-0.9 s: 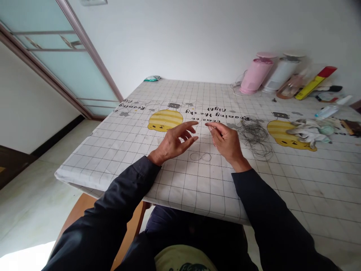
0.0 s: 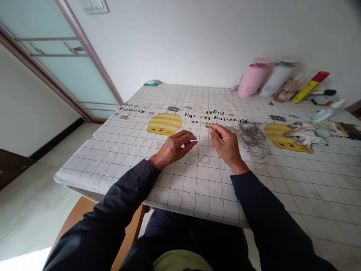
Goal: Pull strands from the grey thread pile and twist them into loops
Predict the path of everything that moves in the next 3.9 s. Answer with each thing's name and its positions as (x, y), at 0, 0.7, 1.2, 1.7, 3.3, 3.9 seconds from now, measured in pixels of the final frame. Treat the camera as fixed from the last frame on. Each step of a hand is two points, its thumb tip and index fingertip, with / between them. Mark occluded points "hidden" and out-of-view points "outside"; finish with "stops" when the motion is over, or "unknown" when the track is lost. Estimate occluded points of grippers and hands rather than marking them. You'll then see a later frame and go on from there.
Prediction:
thin grey thread strand: (201, 131) (198, 132) (200, 130) (200, 136) (186, 129) (177, 127)
left hand: (195, 143)/(197, 141) (197, 134)/(194, 141) (196, 140)/(196, 131) (199, 146)/(199, 144) (175, 134)/(174, 140) (179, 140)/(179, 141)
right hand: (209, 129)/(203, 127) (208, 131)/(201, 128) (206, 132)/(201, 129) (204, 132)/(199, 130) (202, 128)/(199, 127) (172, 114)/(173, 114)

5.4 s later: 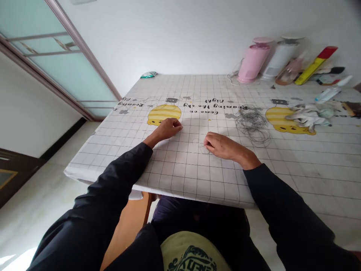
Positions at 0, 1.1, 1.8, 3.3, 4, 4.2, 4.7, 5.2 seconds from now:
thin grey thread strand: (202, 145) (205, 131) (205, 131) (199, 128) stops
left hand: (181, 128)/(179, 130) (201, 127)/(198, 136) (203, 124)/(202, 129) (195, 123)/(194, 129) (193, 124)/(192, 129) (191, 122)/(190, 128) (188, 121)/(190, 125) (194, 124)/(194, 125)
right hand: (207, 145)/(209, 147) (214, 119)/(211, 129) (207, 123)/(210, 136) (204, 134)/(197, 126) (204, 134)/(200, 129) (205, 135)/(202, 137) (207, 128)/(209, 133) (203, 126)/(199, 132)

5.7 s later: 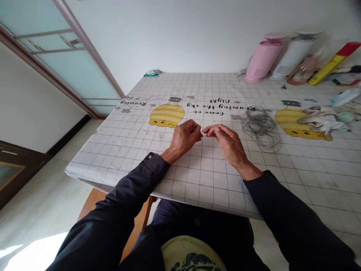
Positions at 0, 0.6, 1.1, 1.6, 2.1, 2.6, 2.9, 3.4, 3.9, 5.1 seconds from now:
thin grey thread strand: (202, 133) (207, 133) (208, 132) (208, 132) (208, 132) (210, 129) (210, 129) (212, 135) (216, 140) (220, 127)
left hand: (200, 128)/(199, 132) (202, 124)/(198, 127) (198, 124)/(194, 126) (204, 128)/(201, 129) (204, 127)/(204, 127) (209, 129)/(209, 126) (209, 128)/(207, 128) (209, 132)/(209, 136) (214, 138)/(214, 142) (210, 130)/(212, 133)
right hand: (217, 126)/(210, 138) (221, 122)/(218, 137) (216, 125)/(221, 143) (215, 126)/(219, 143) (215, 127)/(217, 141) (216, 126)/(212, 141) (214, 128)/(210, 143) (213, 135)/(218, 152) (218, 142)/(222, 149) (230, 117)/(227, 125)

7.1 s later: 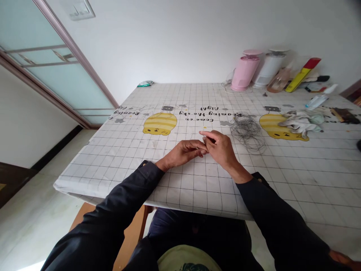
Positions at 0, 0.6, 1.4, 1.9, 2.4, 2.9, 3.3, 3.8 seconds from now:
thin grey thread strand: (205, 144) (200, 137) (200, 136) (193, 138) (200, 133) stops
left hand: (207, 153)/(209, 153) (200, 141)/(202, 146) (199, 134)/(199, 133) (190, 123)/(190, 139) (189, 126)/(191, 131) (195, 140)/(198, 139) (197, 139)/(197, 137) (193, 136)/(194, 138)
right hand: (204, 137)/(198, 134) (206, 140)/(198, 136) (200, 139)/(198, 146) (195, 144)/(191, 142) (205, 137)/(200, 132) (209, 136)/(202, 136) stops

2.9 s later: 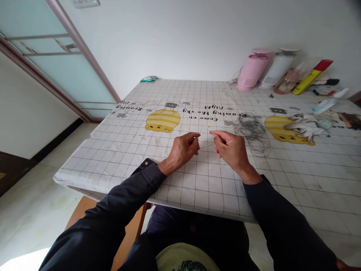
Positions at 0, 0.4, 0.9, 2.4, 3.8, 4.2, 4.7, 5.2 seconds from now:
tangled grey thread pile: (253, 132) (253, 132) (253, 132) (253, 132) (253, 132) (263, 131) (261, 132) (267, 132)
thin grey thread strand: (205, 134) (206, 134) (203, 133) (191, 126) hidden hidden hidden hidden
thin grey thread strand: hidden hidden hidden hidden hidden (272, 124) (278, 143) (292, 131)
left hand: (199, 139)/(201, 137) (202, 137)/(201, 135) (198, 134)/(198, 136) (194, 142)/(191, 144) (192, 140)/(186, 146) stops
right hand: (214, 136)/(207, 135) (214, 135)/(208, 134) (212, 136)/(207, 134) (188, 111)/(188, 111) (238, 135)/(236, 126) (275, 123)/(268, 122) (282, 148)/(280, 146) (303, 119)/(293, 124)

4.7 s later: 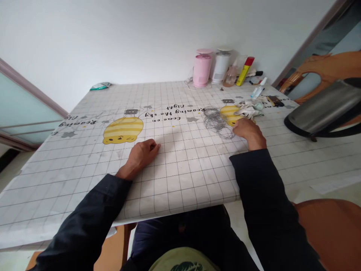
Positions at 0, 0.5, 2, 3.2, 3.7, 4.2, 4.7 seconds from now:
thin grey thread strand: (232, 129) (238, 117) (162, 138) (166, 141) (169, 142) (165, 139) (164, 141)
left hand: (159, 146)/(153, 151) (159, 146)/(154, 152) (158, 131)/(161, 134) (165, 141)/(168, 144) (164, 149)/(168, 146) (160, 144)/(164, 143) (159, 145)/(163, 145)
right hand: (235, 133)/(234, 131) (243, 107)/(237, 112) (171, 128)/(172, 132) (166, 142)/(158, 139) (173, 139)/(168, 143) (173, 139)/(167, 144) (172, 142)/(165, 144)

